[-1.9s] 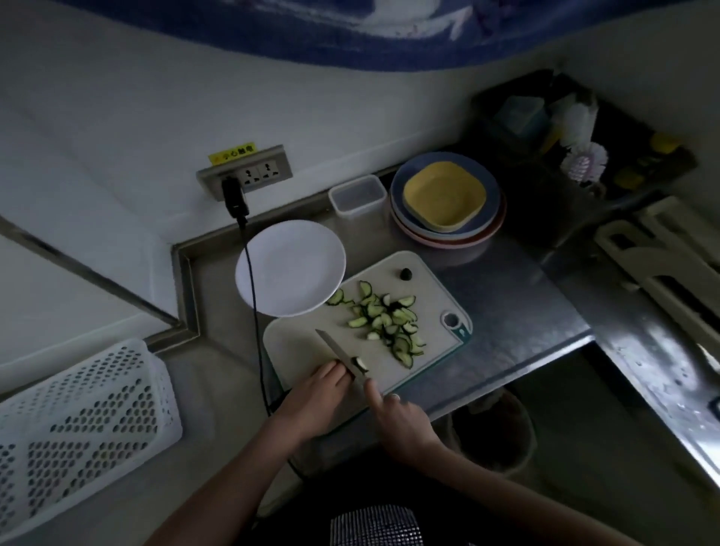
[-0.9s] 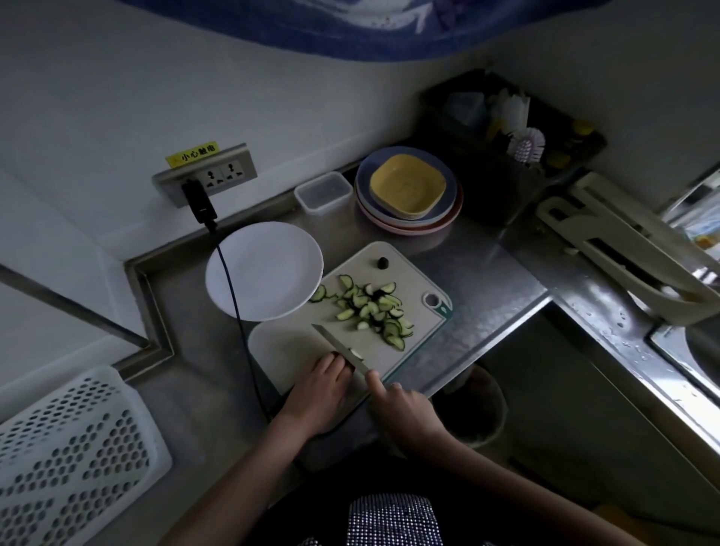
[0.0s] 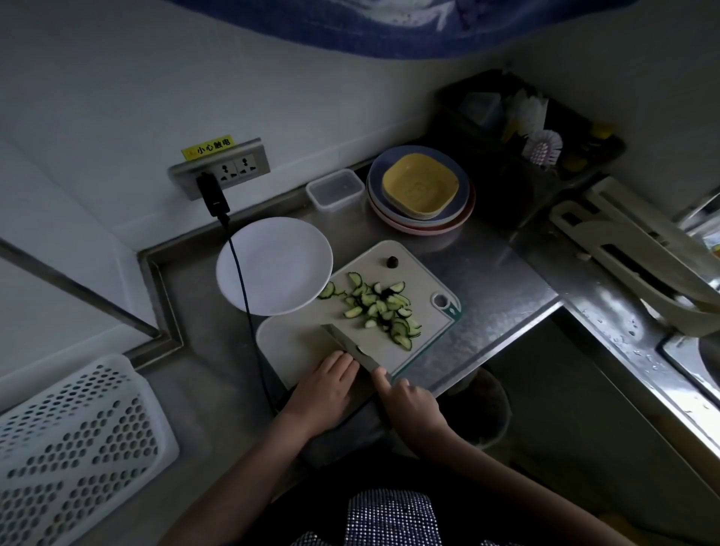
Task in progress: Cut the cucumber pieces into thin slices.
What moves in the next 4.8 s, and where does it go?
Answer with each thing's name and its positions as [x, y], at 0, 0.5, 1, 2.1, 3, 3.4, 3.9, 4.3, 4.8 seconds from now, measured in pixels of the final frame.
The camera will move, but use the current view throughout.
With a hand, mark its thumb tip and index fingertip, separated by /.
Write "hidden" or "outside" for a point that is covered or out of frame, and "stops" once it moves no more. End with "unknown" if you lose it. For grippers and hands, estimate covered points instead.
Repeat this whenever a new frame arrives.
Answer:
left hand: [349, 394]/[353, 363] [349, 390]/[348, 380] [349, 392]/[352, 364] [346, 394]/[346, 373] [348, 393]/[348, 377] stops
right hand: [391, 387]/[379, 367] [385, 394]/[373, 365] [389, 412]/[387, 375] [390, 404]/[384, 389] [385, 399]/[375, 370] [388, 399]/[377, 369] [393, 394]/[384, 374] [387, 397]/[373, 368] [388, 397]/[376, 371]

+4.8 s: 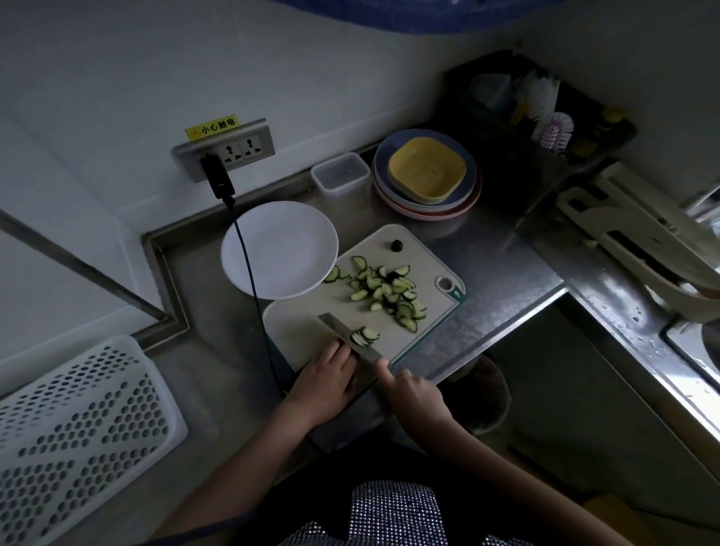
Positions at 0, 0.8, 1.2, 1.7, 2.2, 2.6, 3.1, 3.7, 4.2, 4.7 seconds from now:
right hand: [394, 380]/[383, 355] [390, 382]/[381, 355] [401, 402]/[394, 374] [393, 382]/[384, 356] [395, 383]/[385, 357] [401, 377]/[388, 354] [394, 384]/[384, 357] stops

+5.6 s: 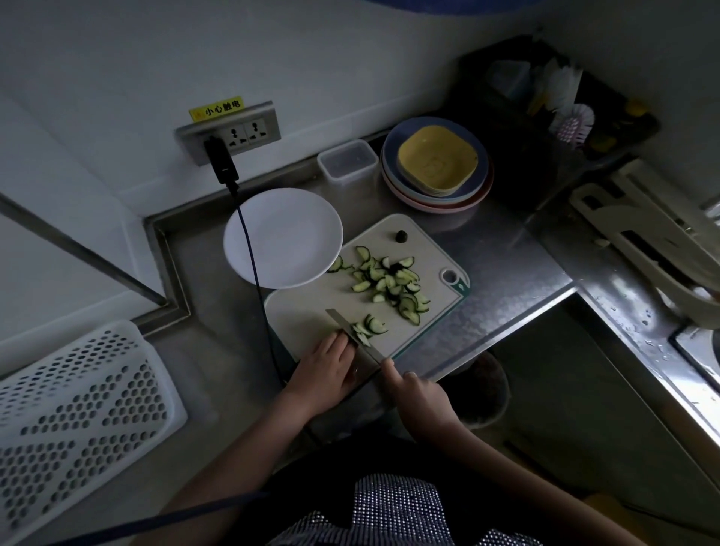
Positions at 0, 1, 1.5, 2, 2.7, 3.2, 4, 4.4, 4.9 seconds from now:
kitchen knife: [363, 343] [361, 338] [390, 328] [423, 322] [429, 292] [428, 292] [432, 311] [361, 327] [361, 333]
left hand: [354, 369]/[348, 345] [353, 373]/[348, 348] [355, 372]/[353, 346] [379, 337]/[367, 306] [384, 301]/[378, 289] [401, 288]/[403, 289] [329, 302]/[325, 298] [351, 361]/[358, 342] [349, 361]/[356, 347]
right hand: [398, 383]/[386, 353] [393, 380]/[382, 350] [405, 371]/[399, 339] [425, 353]/[428, 347] [436, 322]/[438, 314] [438, 306]/[436, 281] [437, 322]/[430, 305] [385, 353]/[384, 340] [384, 377]/[379, 348]

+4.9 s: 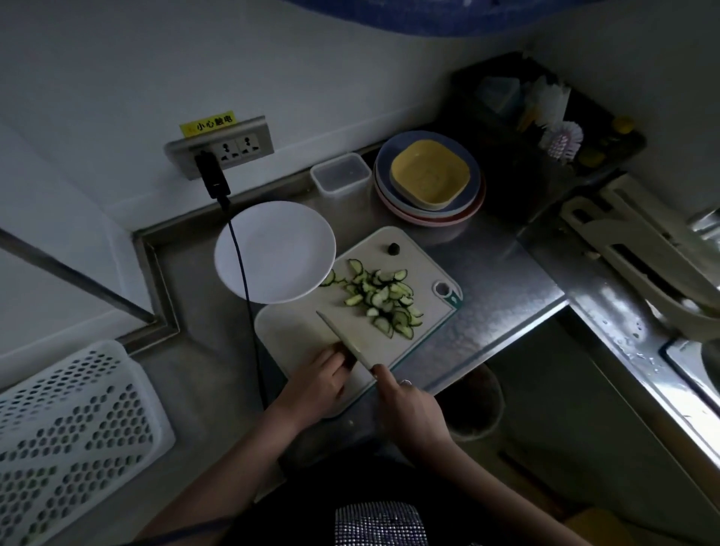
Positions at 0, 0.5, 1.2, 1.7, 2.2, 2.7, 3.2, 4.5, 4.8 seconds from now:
left hand: [343, 379]/[350, 364] [344, 388]/[351, 355] [344, 387]/[344, 357] [348, 389]/[346, 357] [346, 385]/[341, 367] [343, 388]/[337, 371] [346, 390]/[339, 359] [344, 392]/[335, 365] [349, 394]/[340, 359]
right hand: [379, 395]/[374, 365] [380, 394]/[373, 371] [379, 394]/[372, 370] [383, 393]/[374, 371] [380, 397]/[376, 378] [377, 404]/[372, 381] [378, 399]/[372, 375] stops

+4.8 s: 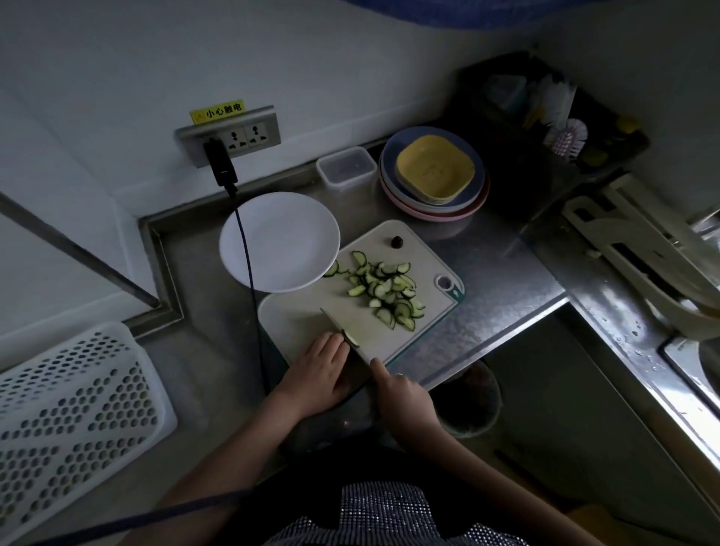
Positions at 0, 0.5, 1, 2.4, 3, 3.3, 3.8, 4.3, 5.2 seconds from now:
kitchen knife: [356, 344] [353, 346] [350, 348] [350, 350] [346, 355] [346, 354] [344, 352] [346, 357] [352, 348]
left hand: [351, 382]/[343, 348] [347, 379]/[342, 350] [344, 379]/[338, 353] [345, 383]/[337, 351] [337, 384]/[325, 364] [339, 387]/[325, 362] [337, 387]/[337, 352] [336, 386]/[324, 364] [340, 388]/[335, 351]
right hand: [383, 388]/[374, 361] [374, 386]/[373, 365] [377, 390]/[371, 363] [377, 392]/[372, 366] [372, 395]/[368, 369] [374, 395]/[370, 370] [371, 395]/[367, 370] [371, 398]/[368, 374] [381, 385]/[376, 370]

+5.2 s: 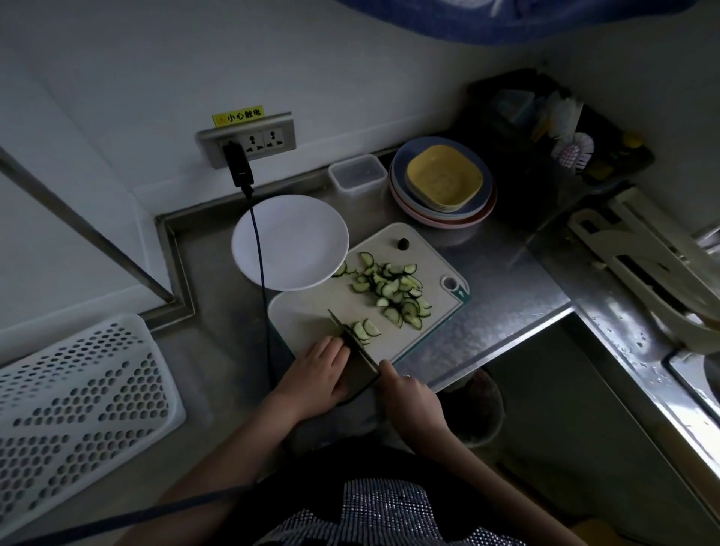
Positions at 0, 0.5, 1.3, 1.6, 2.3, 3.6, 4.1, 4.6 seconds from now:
kitchen knife: [360, 348] [398, 330] [421, 319] [427, 322] [425, 327] [347, 347] stops
left hand: [347, 387]/[343, 351] [344, 379]/[347, 350] [402, 310]/[402, 293] [398, 302]/[404, 260] [367, 280]/[365, 247] [332, 361]/[341, 349] [331, 362]/[338, 356] [334, 362]/[341, 345]
right hand: [388, 386]/[383, 371] [418, 352]/[414, 339] [440, 331]/[427, 308] [448, 336]/[438, 312] [461, 347]/[460, 336] [380, 385]/[369, 357] [378, 386]/[370, 363] [371, 384]/[369, 362]

